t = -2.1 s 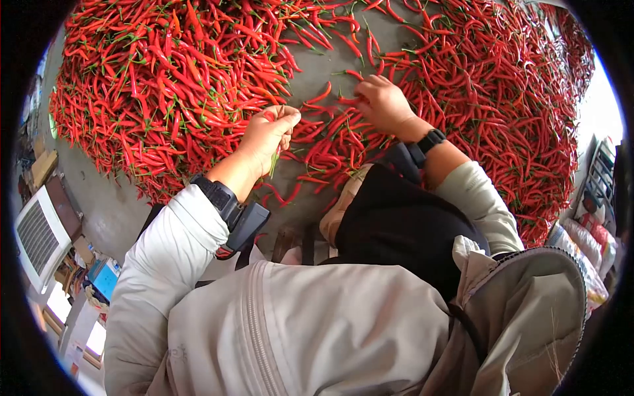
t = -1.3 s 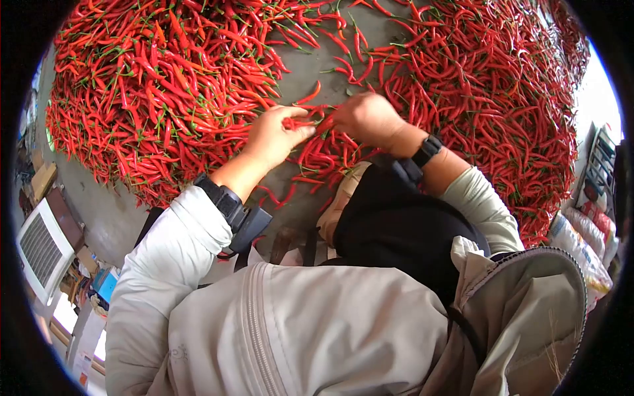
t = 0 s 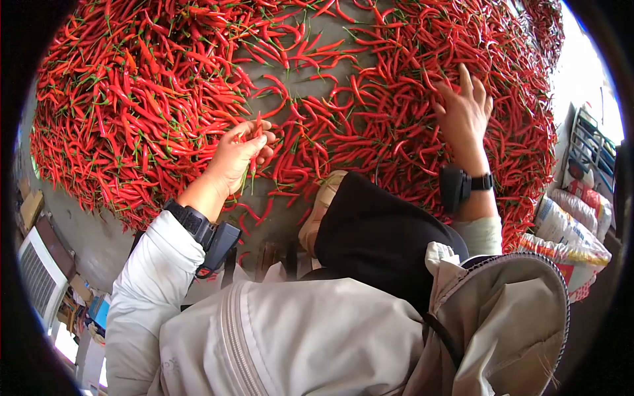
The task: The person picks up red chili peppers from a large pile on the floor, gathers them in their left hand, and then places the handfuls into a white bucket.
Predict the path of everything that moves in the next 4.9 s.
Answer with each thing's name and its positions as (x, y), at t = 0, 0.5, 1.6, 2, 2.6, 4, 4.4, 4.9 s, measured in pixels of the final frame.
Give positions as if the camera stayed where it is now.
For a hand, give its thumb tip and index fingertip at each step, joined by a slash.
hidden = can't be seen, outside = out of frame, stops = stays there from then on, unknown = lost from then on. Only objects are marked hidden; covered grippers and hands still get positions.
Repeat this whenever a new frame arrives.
small bunch of red chili peppers with green stems: (255, 150) (245, 148) (251, 156) (256, 146) (267, 137) (232, 135) (226, 131) (225, 131)
left hand: (264, 135)/(267, 124) (260, 133)/(262, 122) (252, 127)/(271, 130) (251, 112)/(263, 127) (281, 144)/(285, 119) (240, 114)/(237, 112) (233, 111)/(230, 108) (233, 107)/(231, 105)
right hand: (442, 102)/(444, 84) (410, 96)/(404, 77) (323, 72)/(303, 55) (393, 96)/(398, 90) (414, 54)/(413, 54) (368, 53)/(376, 43) (316, 12)/outside (396, 51)/(398, 42)

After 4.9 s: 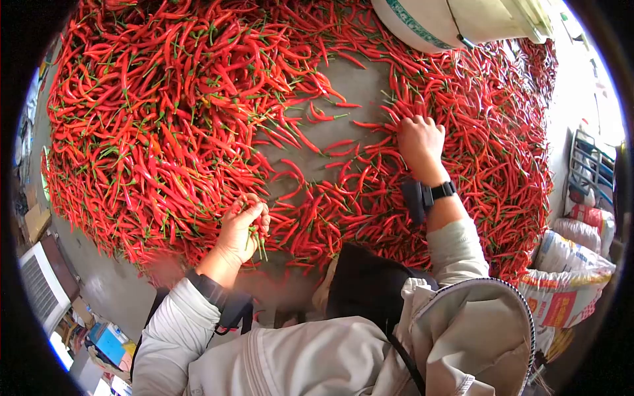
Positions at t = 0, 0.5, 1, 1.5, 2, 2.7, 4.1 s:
small bunch of red chili peppers with green stems: (254, 226) (261, 231) (281, 247) (277, 243) (270, 247) (273, 263) (265, 294)
left hand: (259, 204)/(257, 202) (263, 210)/(261, 207) (285, 224)/(284, 221) (282, 222)/(281, 217) (273, 226)/(272, 221) (275, 241)/(273, 237) (269, 275)/(267, 266)
right hand: (403, 137)/(404, 127) (334, 231)/(321, 220) (413, 210)/(416, 197) (410, 167)/(411, 139) (439, 160)/(441, 143) (363, 225)/(366, 216) (505, 252)/(509, 237)

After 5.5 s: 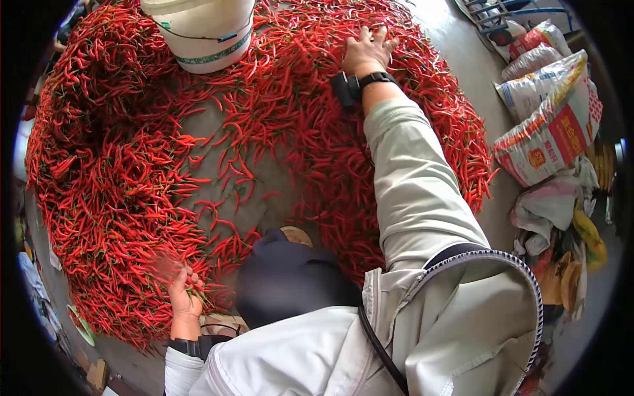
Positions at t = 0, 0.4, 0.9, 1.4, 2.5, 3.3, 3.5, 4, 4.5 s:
small bunch of red chili peppers with green stems: (192, 285) (193, 290) (199, 299) (193, 303) (122, 341) (98, 326) (92, 319) (110, 285) (132, 271)
left hand: (183, 269)/(179, 265) (185, 275)/(180, 270) (186, 283)/(182, 276) (182, 289)/(178, 283) (112, 332)/(111, 322) (95, 327)/(89, 318) (92, 320)/(85, 303) (90, 284)/(100, 259) (107, 264)/(114, 243)
right hand: (352, 50)/(354, 41) (375, 150)/(374, 109) (429, 146)/(432, 146) (430, 129)/(430, 129) (181, 196)/(185, 191) (90, 326)/(89, 311) (90, 330)/(85, 310) (109, 293)/(104, 279) (124, 279)/(120, 259)

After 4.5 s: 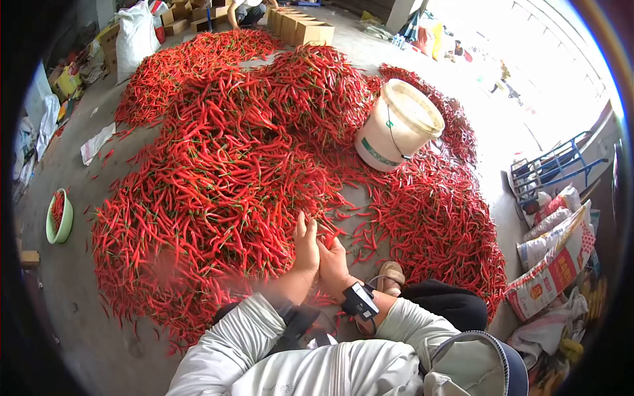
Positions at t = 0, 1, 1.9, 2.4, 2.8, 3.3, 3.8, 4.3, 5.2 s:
small bunch of red chili peppers with green stems: hidden hidden hidden hidden hidden (268, 236) (266, 244) (282, 248) (275, 242)
left hand: (310, 219)/(301, 213) (319, 237)/(316, 226) (282, 238)/(283, 233) (285, 236)/(287, 230) (281, 235)/(281, 229) (257, 227)/(263, 227) (261, 228)/(265, 226) (273, 230)/(277, 232) (268, 223)/(278, 226)
right hand: (315, 240)/(318, 226) (426, 133)/(433, 124) (289, 252)/(282, 239) (303, 208)/(307, 209) (300, 209)/(303, 216) (292, 198)/(289, 200) (294, 214)/(295, 215) (292, 243)/(292, 242) (331, 278)/(322, 266)

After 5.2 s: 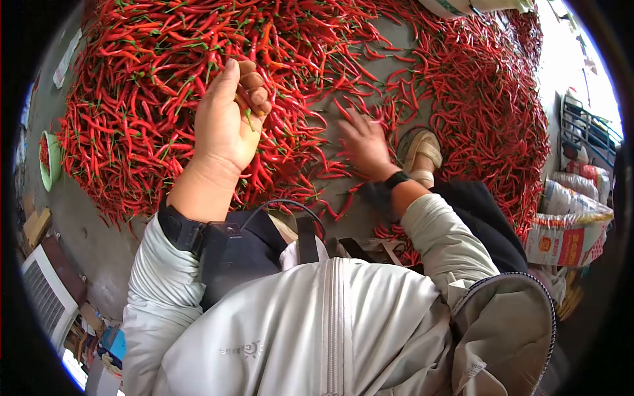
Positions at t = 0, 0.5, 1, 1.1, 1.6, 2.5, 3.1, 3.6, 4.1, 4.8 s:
small bunch of red chili peppers with green stems: (244, 97) (256, 95) (249, 97) (250, 97) (246, 100) (237, 100) (242, 106) (243, 104) (256, 98) (283, 115)
left hand: (228, 63)/(249, 67) (244, 60)/(266, 64) (239, 60)/(257, 63) (240, 59)/(258, 63) (235, 63)/(254, 65) (228, 63)/(245, 66) (233, 68)/(250, 72) (233, 68)/(248, 70) (249, 61)/(263, 64) (313, 91)/(311, 94)
right hand: (347, 145)/(336, 125) (325, 159)/(313, 149) (345, 144)/(333, 123) (328, 162)/(307, 141) (286, 143)/(268, 130) (343, 124)/(344, 113) (333, 130)/(341, 121) (322, 145)/(328, 138) (336, 133)/(331, 130) (337, 107)/(328, 103)

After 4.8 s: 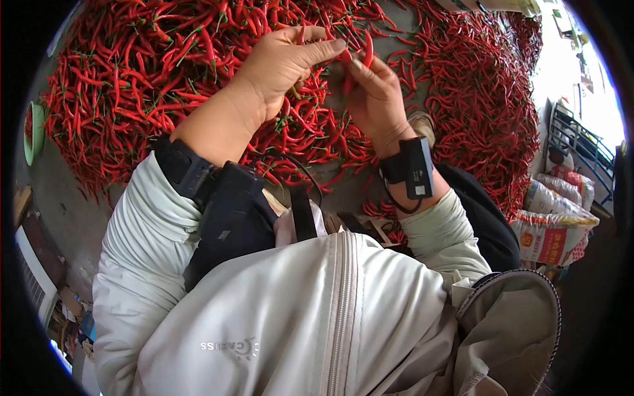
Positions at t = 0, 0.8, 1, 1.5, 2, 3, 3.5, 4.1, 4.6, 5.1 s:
small bunch of red chili peppers with green stems: (300, 57) (286, 56) (284, 55) (299, 54) (273, 48) (260, 57) (254, 56) (261, 54) stops
left hand: (336, 37)/(331, 42) (295, 6)/(300, 3) (297, 6)/(299, 4) (342, 40)/(338, 41) outside/(283, 0) (262, 9)/(272, 8) (252, 8)/(265, 6) (261, 5)/(273, 4) stops
right hand: (353, 62)/(342, 58) (360, 108)/(360, 94) (364, 97)/(364, 87) (342, 54)/(347, 44) (343, 62)/(335, 63) (285, 120)/(276, 103) (357, 117)/(349, 92) (347, 149)/(339, 137) (301, 157)/(286, 146) (376, 99)/(368, 85)

